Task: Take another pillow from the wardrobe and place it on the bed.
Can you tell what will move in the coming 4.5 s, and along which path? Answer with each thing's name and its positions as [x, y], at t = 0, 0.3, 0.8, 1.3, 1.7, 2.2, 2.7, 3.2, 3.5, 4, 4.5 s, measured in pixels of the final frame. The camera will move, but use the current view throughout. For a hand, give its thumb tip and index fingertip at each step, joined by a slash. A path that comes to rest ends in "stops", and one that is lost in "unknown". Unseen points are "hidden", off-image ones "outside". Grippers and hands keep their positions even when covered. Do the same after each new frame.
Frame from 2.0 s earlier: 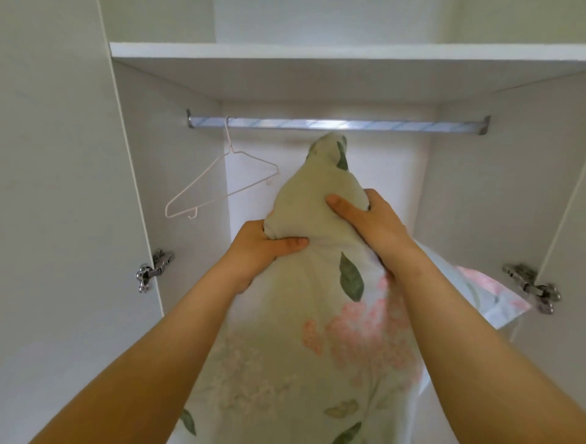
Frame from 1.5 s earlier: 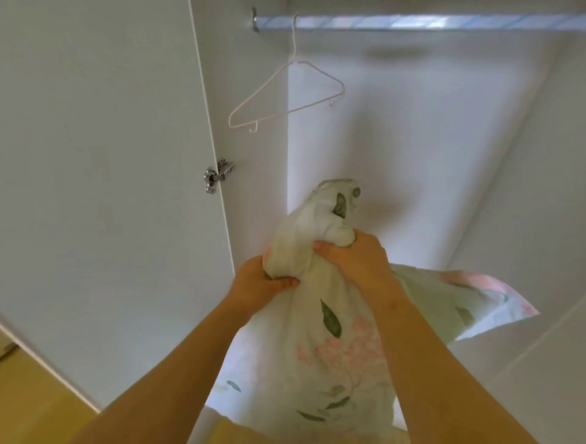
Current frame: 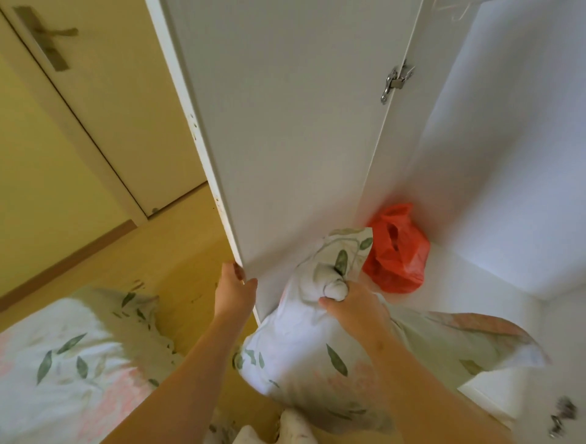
floral pillow: [334, 352] [355, 377] [455, 435] outside outside outside outside outside outside outside [512, 397]
white wardrobe door: [279, 128] [312, 145] [503, 175] outside outside outside stops
left hand: [253, 278]/[246, 276] [279, 296]/[272, 294] [409, 333]/[397, 325] [559, 340]/[526, 287] [553, 320]/[533, 266] [565, 424]/outside outside outside outside outside [518, 350]/[512, 322]
right hand: [322, 292]/[329, 290] [343, 313]/[347, 311] [448, 357]/[447, 355] [568, 383]/[562, 386] outside outside outside unknown

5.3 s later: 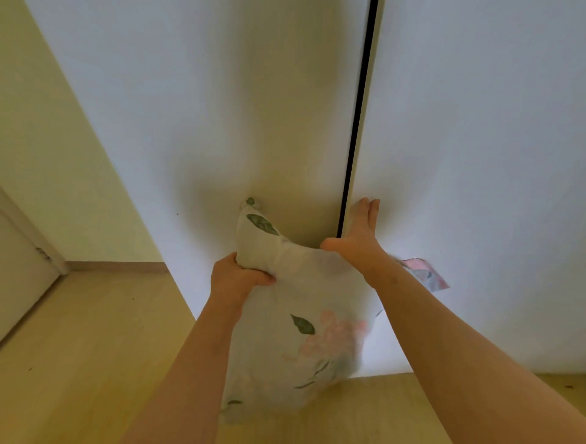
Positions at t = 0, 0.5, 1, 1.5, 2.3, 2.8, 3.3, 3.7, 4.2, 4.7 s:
floral pillow: [298, 316] [299, 312] [296, 327] [234, 412] outside outside outside hidden hidden hidden
white wardrobe door: [467, 165] [445, 160] [442, 169] [442, 169] hidden hidden hidden hidden hidden hidden
left hand: [277, 281]/[264, 259] [278, 280]/[264, 259] [275, 302]/[264, 276] [168, 397]/[129, 362] outside outside outside unknown
right hand: [321, 241]/[364, 196] [321, 237]/[354, 194] [307, 313]/[307, 253] [219, 378]/[221, 361] outside outside outside unknown

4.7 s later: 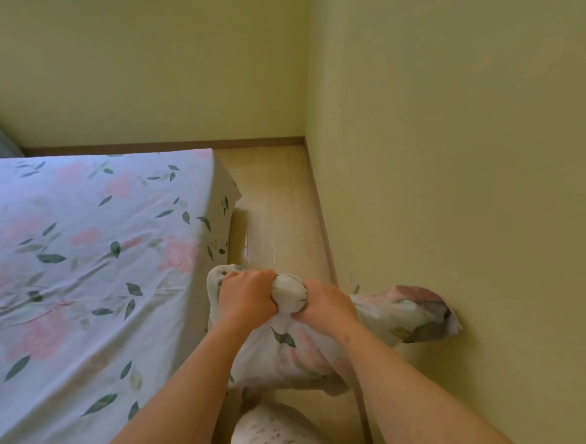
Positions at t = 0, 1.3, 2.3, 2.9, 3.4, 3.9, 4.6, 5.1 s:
floral pillow: [307, 339] [266, 113] [217, 65] [174, 52] [106, 54] [55, 54] outside outside
left hand: [273, 296]/[273, 287] [250, 104]/[251, 100] [201, 62]/[199, 58] [156, 54]/[154, 53] [83, 55]/[83, 53] [28, 53]/[28, 54] outside outside
right hand: [287, 304]/[286, 287] [258, 103]/[260, 103] [210, 62]/[211, 59] [164, 51]/[165, 46] [94, 53]/[94, 45] [39, 52]/[39, 44] outside outside

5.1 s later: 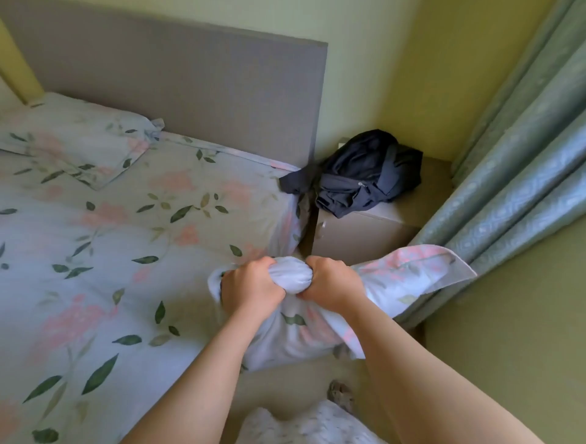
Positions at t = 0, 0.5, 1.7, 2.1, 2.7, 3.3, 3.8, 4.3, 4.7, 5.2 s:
floral pillow: [316, 316] [288, 214] [235, 221] [237, 226] [236, 235] [232, 219] [203, 150] [195, 157] [206, 167] [205, 163]
left hand: [271, 282]/[274, 271] [258, 200]/[247, 190] [220, 221]/[202, 220] [229, 235]/[201, 241] [226, 245]/[201, 254] [200, 219]/[199, 227] [158, 141]/[155, 150] [194, 159]/[175, 164] [198, 178]/[185, 196] [195, 174]/[187, 188]
right hand: [296, 286]/[313, 282] [265, 196]/[264, 185] [242, 206]/[232, 202] [246, 221]/[242, 209] [249, 228]/[257, 215] [242, 194]/[247, 197] [204, 120]/[212, 123] [205, 139]/[198, 134] [227, 160]/[233, 154] [233, 145]/[231, 147]

